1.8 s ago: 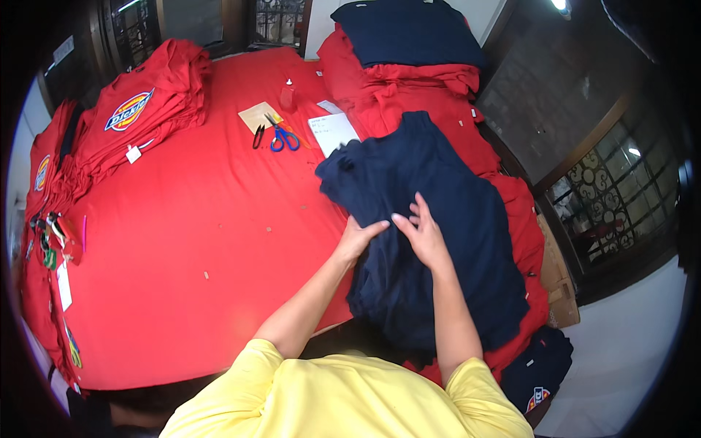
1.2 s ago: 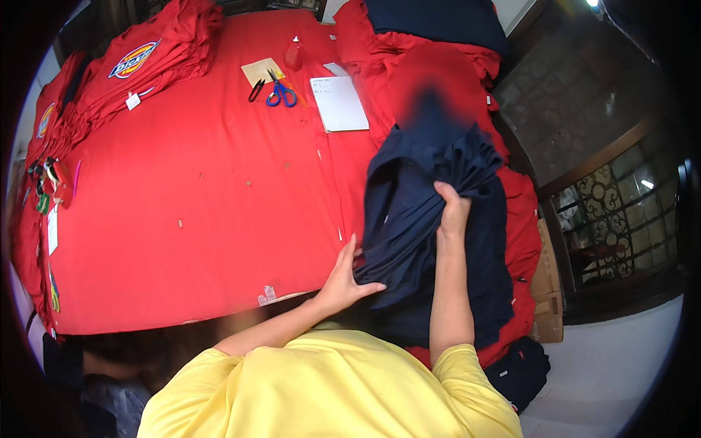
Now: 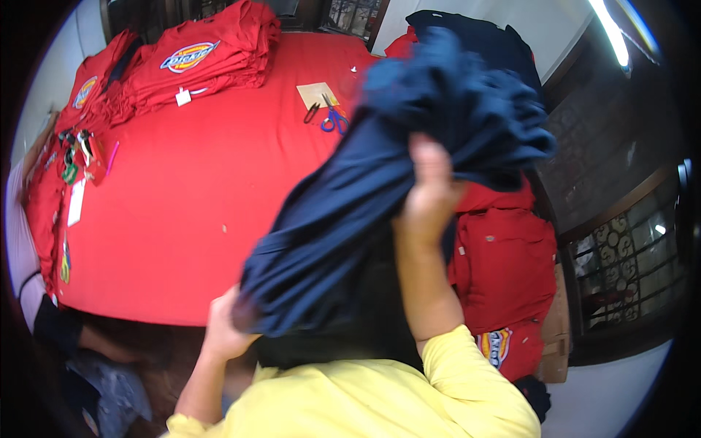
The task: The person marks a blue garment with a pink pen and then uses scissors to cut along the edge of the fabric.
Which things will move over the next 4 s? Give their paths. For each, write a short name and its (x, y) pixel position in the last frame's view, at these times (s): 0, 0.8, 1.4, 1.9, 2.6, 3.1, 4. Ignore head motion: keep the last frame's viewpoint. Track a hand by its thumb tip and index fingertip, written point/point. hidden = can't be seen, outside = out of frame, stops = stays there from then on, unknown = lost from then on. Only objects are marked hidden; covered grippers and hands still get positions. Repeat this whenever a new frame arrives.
stack of navy blue shirts: (367, 192) (185, 213) (191, 199) (175, 201) (177, 206) (190, 199) (185, 210)
left hand: (271, 324)/(260, 285) (127, 202)/(112, 197) (133, 217)/(117, 203) (117, 272)/(105, 273) (98, 273)/(96, 276) (84, 260)/(86, 264) (91, 294)/(88, 305)
right hand: (412, 144)/(423, 128) (163, 161)/(172, 141) (217, 194)/(223, 170) (218, 185)/(225, 162) (215, 206)/(221, 177) (258, 286)/(248, 269) (251, 281)/(242, 272)

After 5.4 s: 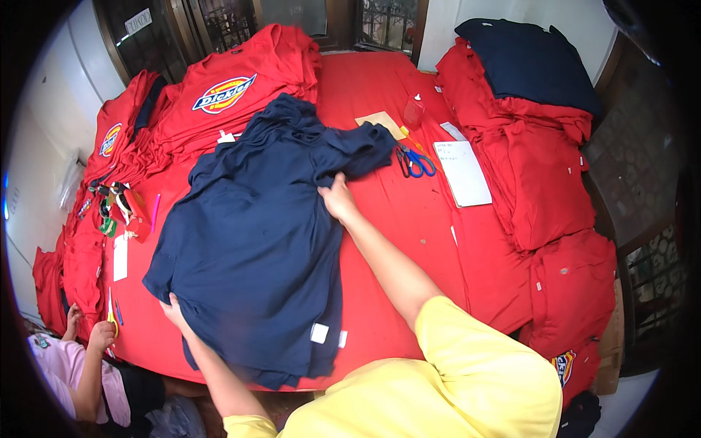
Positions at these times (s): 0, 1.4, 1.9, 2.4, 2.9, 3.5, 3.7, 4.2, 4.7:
left hand: (169, 292)/(159, 287) (162, 295)/(156, 294) (162, 296)/(157, 294) (161, 296)/(156, 294) (161, 296)/(158, 294) (160, 304)/(154, 303) (190, 328)/(186, 330) (282, 360)/(271, 372) (283, 361)/(278, 373)
right hand: (319, 187)/(337, 174) (449, 199)/(452, 186) (450, 200)/(453, 186) (450, 200)/(452, 187) (450, 200)/(453, 186) (447, 198)/(449, 188) (434, 179)/(431, 175) (423, 158)/(429, 151) (427, 159)/(433, 158)

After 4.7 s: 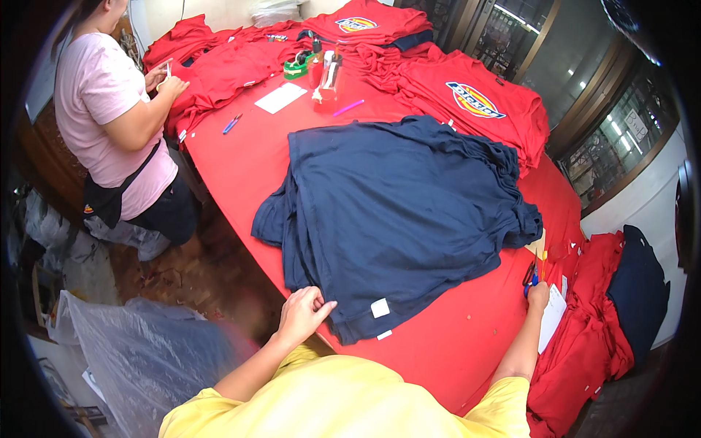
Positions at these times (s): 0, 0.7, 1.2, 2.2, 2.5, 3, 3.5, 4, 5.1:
stack of navy blue shirts: (394, 214) (394, 214) (397, 220) (399, 216) (394, 207) (389, 194) (384, 187) (391, 195) (404, 219)
pink pen: (348, 107) (348, 107) (348, 107) (348, 107) (348, 107) (348, 107) (348, 107) (348, 107) (412, 227)
left hand: (334, 304)/(316, 306) (343, 318)/(334, 294) (365, 259)/(365, 267) (315, 249)/(302, 235) (321, 260)/(337, 261) (304, 266)/(312, 232) (368, 226)/(377, 211) (369, 169)/(354, 180) (361, 217)/(349, 226)
right hand: (534, 286)/(536, 289) (531, 291)/(538, 288) (496, 298)/(496, 293) (396, 299)/(399, 285) (406, 264)/(383, 262) (416, 165)/(393, 173) (394, 193)/(383, 195) (370, 118)/(366, 118) (403, 225)/(404, 223)

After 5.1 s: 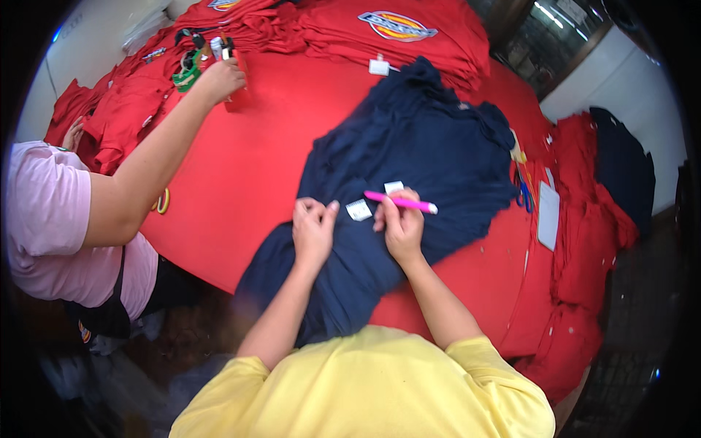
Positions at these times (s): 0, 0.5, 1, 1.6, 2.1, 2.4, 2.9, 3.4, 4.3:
stack of navy blue shirts: (383, 192) (409, 210) (401, 190) (417, 205) (440, 227) (441, 242) (420, 221) (425, 223) (437, 232)
pink pen: (401, 203) (493, 267) (420, 227) (444, 253) (455, 278) (523, 302) (460, 293) (440, 290) (450, 288)
pink pen cap: (372, 195) (405, 293) hidden hidden (387, 284) (354, 252) (328, 254) (327, 253) (352, 278)
left hand: (335, 205)/(326, 219) (408, 305)/(397, 296) (349, 205)/(346, 203) (357, 219)/(353, 218) (402, 271)/(399, 264) (371, 251)/(368, 241) (350, 250)/(343, 250) (351, 249)/(344, 250) (371, 265)/(373, 253)
right hand: (387, 199)/(386, 197) (472, 256)/(470, 258) (393, 211)/(387, 204) (409, 226)/(403, 231) (435, 264)/(421, 229) (521, 298)/(497, 267) (421, 274)/(418, 270) (402, 272)/(398, 268) (440, 280)/(409, 251)

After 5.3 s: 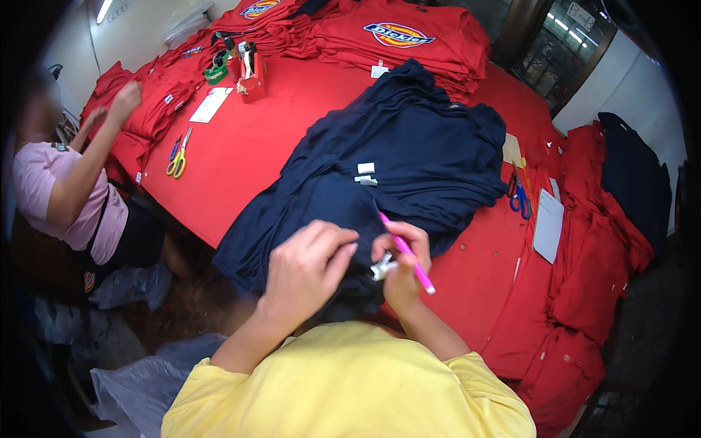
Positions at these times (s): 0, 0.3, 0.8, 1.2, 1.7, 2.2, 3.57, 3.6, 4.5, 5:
stack of navy blue shirts: (367, 184) (373, 191) (379, 193) (375, 193) (374, 191) (375, 188) (375, 211) (377, 212) (364, 199) (366, 197)
pink pen: (406, 252) (449, 284) (433, 280) (429, 264) (388, 225) (394, 229) (487, 301) (473, 283) (391, 272) (416, 263)
pink pen cap: hidden hidden hidden hidden hidden (338, 204) hidden hidden hidden (322, 221)
left hand: (349, 246)/(350, 236) (363, 229)/(360, 218) (346, 261)/(337, 255) (344, 254)/(317, 236) (353, 200)/(348, 189) (361, 203)/(358, 205) (372, 295)/(381, 284) (373, 277)/(380, 266) (344, 304)/(334, 291) (340, 222)/(334, 217)
right hand: (413, 263)/(388, 223) (461, 294)/(434, 259) (437, 283)/(412, 260) (428, 255)/(405, 245) (378, 211)/(376, 204) (382, 211)/(374, 210) (479, 279)/(481, 264) (466, 265)/(472, 252) (372, 267)/(379, 249) (406, 250)/(393, 239)

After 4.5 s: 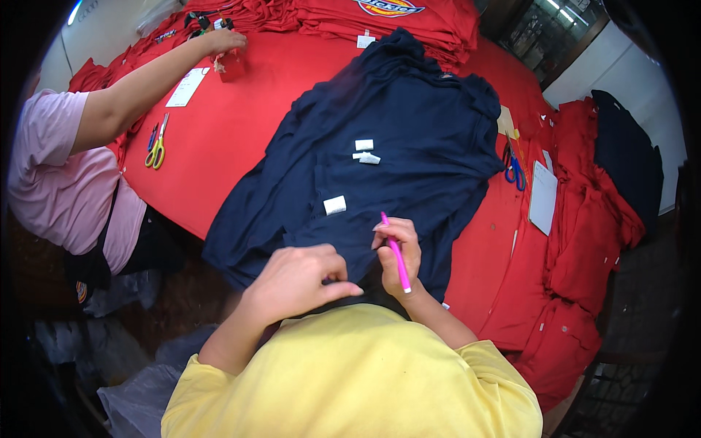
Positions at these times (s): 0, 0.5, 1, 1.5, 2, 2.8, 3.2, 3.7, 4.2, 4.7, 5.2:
stack of navy blue shirts: (361, 175) (361, 173) (364, 171) (372, 177) (377, 187) (376, 187) (383, 195) (382, 186) (375, 168) stops
pink pen: (395, 252) (424, 243) (405, 222) (464, 264) (472, 299) (439, 268) (494, 303) (487, 266) (405, 182) (417, 186) (473, 238)
pink pen cap: hidden (317, 201) (326, 208) hidden hidden hidden hidden (328, 181) (354, 161) (353, 181) (341, 166)
left hand: (349, 288)/(337, 275) (337, 201)/(330, 196) (348, 208)/(346, 208) (352, 258)/(354, 240) (376, 252)/(376, 235) (407, 279)/(413, 271) (345, 224)/(338, 195) (349, 184)/(337, 189) (369, 161)/(363, 157) (373, 177)/(367, 175) (355, 171)/(356, 153)
right hand: (375, 247)/(381, 227) (413, 229)/(398, 218) (398, 204)/(383, 196) (481, 272)/(460, 230) (478, 293)/(463, 273) (447, 265)/(438, 241) (509, 307)/(493, 280) (486, 257)/(482, 238) (394, 167)/(388, 166) (407, 171)/(403, 162) (510, 250)/(450, 226)

